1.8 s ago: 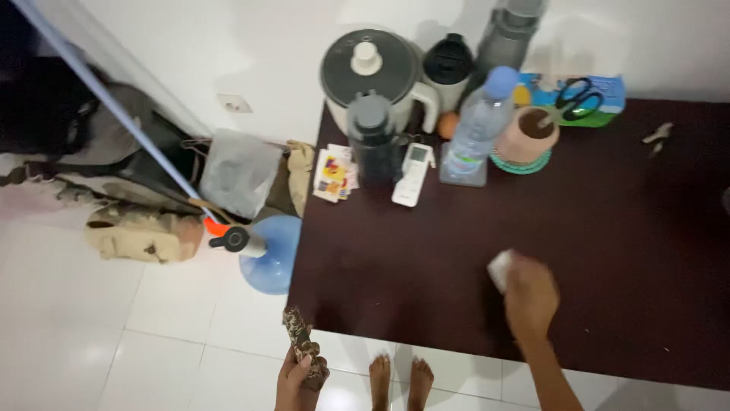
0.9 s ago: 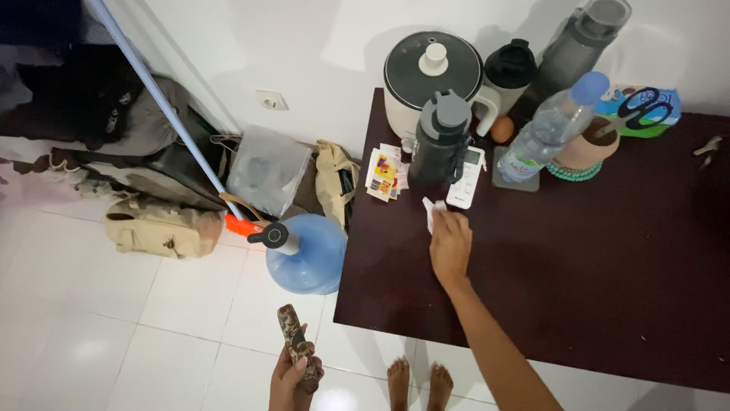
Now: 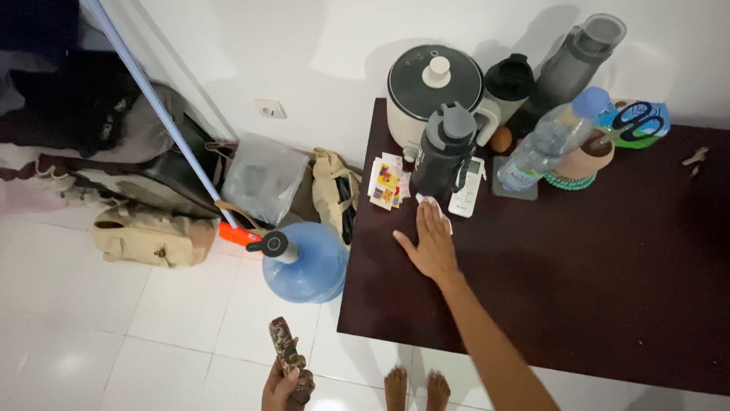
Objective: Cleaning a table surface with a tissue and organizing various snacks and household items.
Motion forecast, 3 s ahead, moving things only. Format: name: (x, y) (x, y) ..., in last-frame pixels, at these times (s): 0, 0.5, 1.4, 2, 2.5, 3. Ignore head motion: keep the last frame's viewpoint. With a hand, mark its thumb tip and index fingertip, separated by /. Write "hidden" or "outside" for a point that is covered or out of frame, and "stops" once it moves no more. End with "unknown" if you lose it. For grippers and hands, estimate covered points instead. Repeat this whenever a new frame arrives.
crumpled white tissue: (432, 210) (359, 302) (485, 300) (458, 304) (723, 347) (500, 259)
brown patterned wallet: (290, 357) (309, 346) (358, 300) (386, 247) (396, 250) (409, 249)
left hand: (298, 368)/(294, 343) (314, 359)/(312, 326) (375, 318)/(344, 295) (396, 267)/(362, 248) (400, 274)/(353, 260) (430, 323)/(390, 312)
right hand: (396, 233)/(422, 203) (334, 363)/(345, 306) (448, 338)/(471, 291) (435, 361)/(450, 308) (647, 349)/(704, 337) (495, 320)/(486, 263)

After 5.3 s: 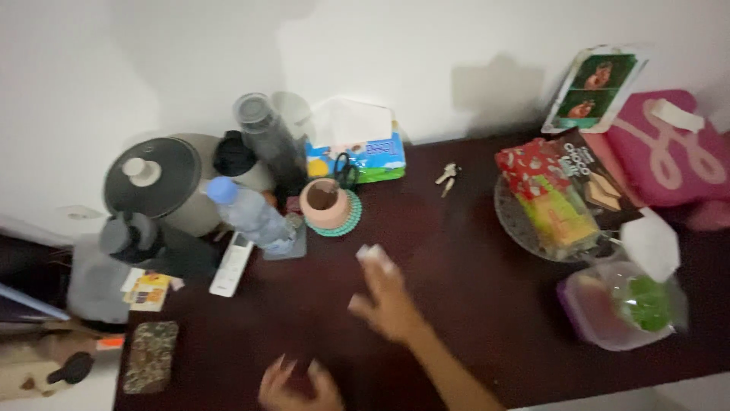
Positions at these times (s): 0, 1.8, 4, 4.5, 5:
crumpled white tissue: (372, 256) (421, 148) (435, 195) (512, 298) (320, 372)
bunch of keys with black strap: (448, 178) (360, 297) (326, 268) stops
left hand: (311, 363)/(290, 365) (362, 313)/(381, 324) unknown
right hand: (351, 301)/(362, 256) (408, 179)/(417, 148) (425, 213)/(428, 200) (501, 347)/(498, 305) (324, 396)/(319, 369)

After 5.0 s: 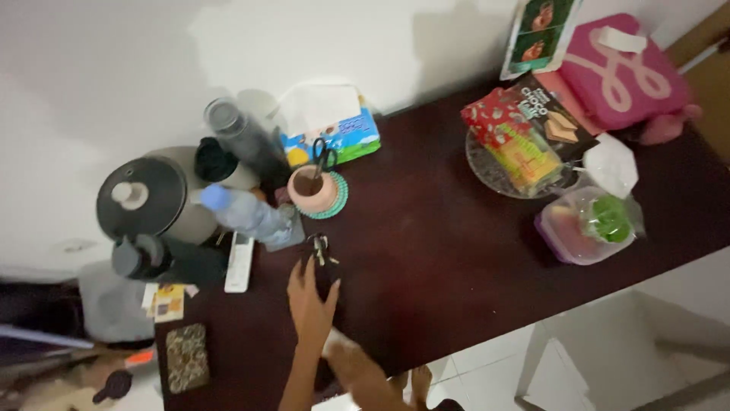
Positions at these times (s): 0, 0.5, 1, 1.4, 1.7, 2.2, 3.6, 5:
crumpled white tissue: (335, 341) (364, 311) (437, 213) (389, 198) (450, 155) (450, 199) hidden (428, 322)
left hand: (337, 281)/(314, 258) (311, 265)/(315, 241) (301, 304)/(293, 284) (318, 333)/(306, 313) (301, 350)/(284, 329) (308, 341)/(294, 322) (296, 342)/(281, 324) (414, 295)/(412, 272)
right hand: (343, 360)/(334, 339) (375, 338)/(367, 313) (433, 248)/(424, 219) (403, 230)/(384, 203) (448, 187)/(444, 157) (455, 241)/(446, 224) (484, 213)/(488, 186) (432, 357)/(417, 333)

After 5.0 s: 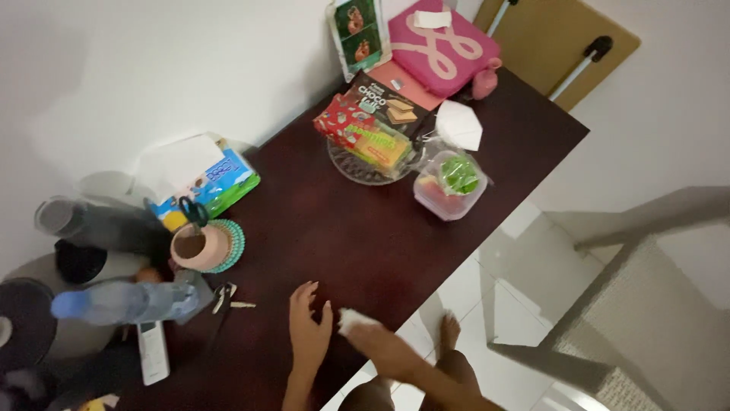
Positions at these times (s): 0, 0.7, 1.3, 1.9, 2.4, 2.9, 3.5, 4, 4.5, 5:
crumpled white tissue: (355, 322) (522, 184) (522, 179) (494, 191) (423, 256) (395, 265) (357, 278) (400, 209) (428, 248) (421, 221)
purple plastic container with bagged greens: (449, 185) (449, 191) (454, 183) (386, 250) (265, 354) outside outside stops
left hand: (326, 305)/(319, 285) (435, 213)/(425, 224) (441, 200)/(436, 215) (376, 267)/(375, 280) (278, 375)/(283, 375) outside outside (252, 394)/(240, 410) (278, 334)/(260, 340) (344, 275)/(334, 273)
right hand: (368, 353)/(348, 336) (526, 208)/(513, 186) (530, 206)/(510, 183) (487, 196)/(491, 202) (435, 281)/(412, 274) unknown

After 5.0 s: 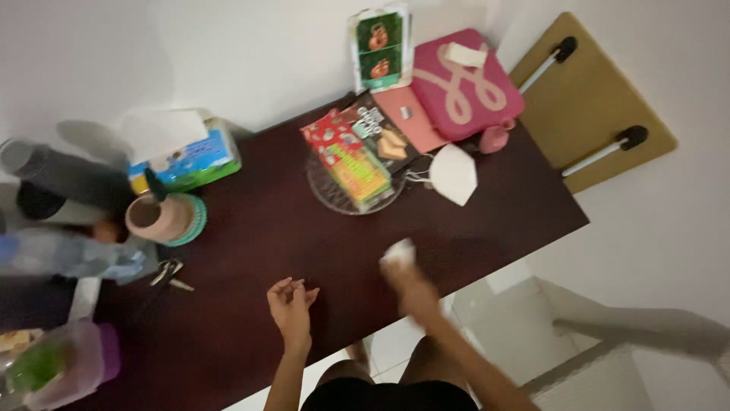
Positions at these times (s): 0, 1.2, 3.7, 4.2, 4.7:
crumpled white tissue: (399, 253) (377, 229) hidden hidden (394, 249)
glass plate of snack packets: (355, 166) (355, 166) (236, 202) (220, 190) (217, 190)
left hand: (298, 288)/(289, 283) (355, 318)/(344, 323) (248, 233)/(239, 225) (228, 223)/(230, 217) (235, 239)/(242, 245)
right hand: (415, 288)/(399, 263) (402, 254)/(367, 250) unknown

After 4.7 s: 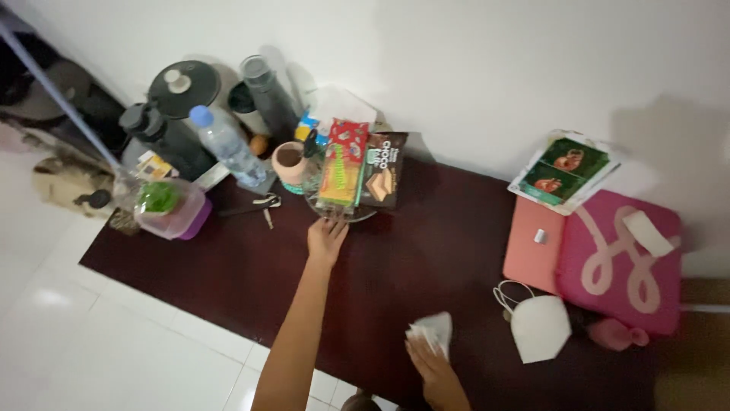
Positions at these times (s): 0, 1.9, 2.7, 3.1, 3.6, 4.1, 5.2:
crumpled white tissue: (431, 335) (473, 224) (495, 202) (460, 211) (475, 223) (496, 224) (472, 291)
left hand: (326, 217)/(326, 225) (289, 326)/(298, 319) (289, 337)/(290, 329) (283, 340)/(287, 332) (292, 334)/(301, 329) (304, 340)/(319, 340) (305, 342)/(313, 333)
right hand: (431, 370)/(405, 342) (462, 241)/(466, 214) (493, 221)/(495, 199) (451, 230)/(452, 200) (471, 240)/(467, 218) (488, 246)/(498, 217) (460, 316)/(454, 286)

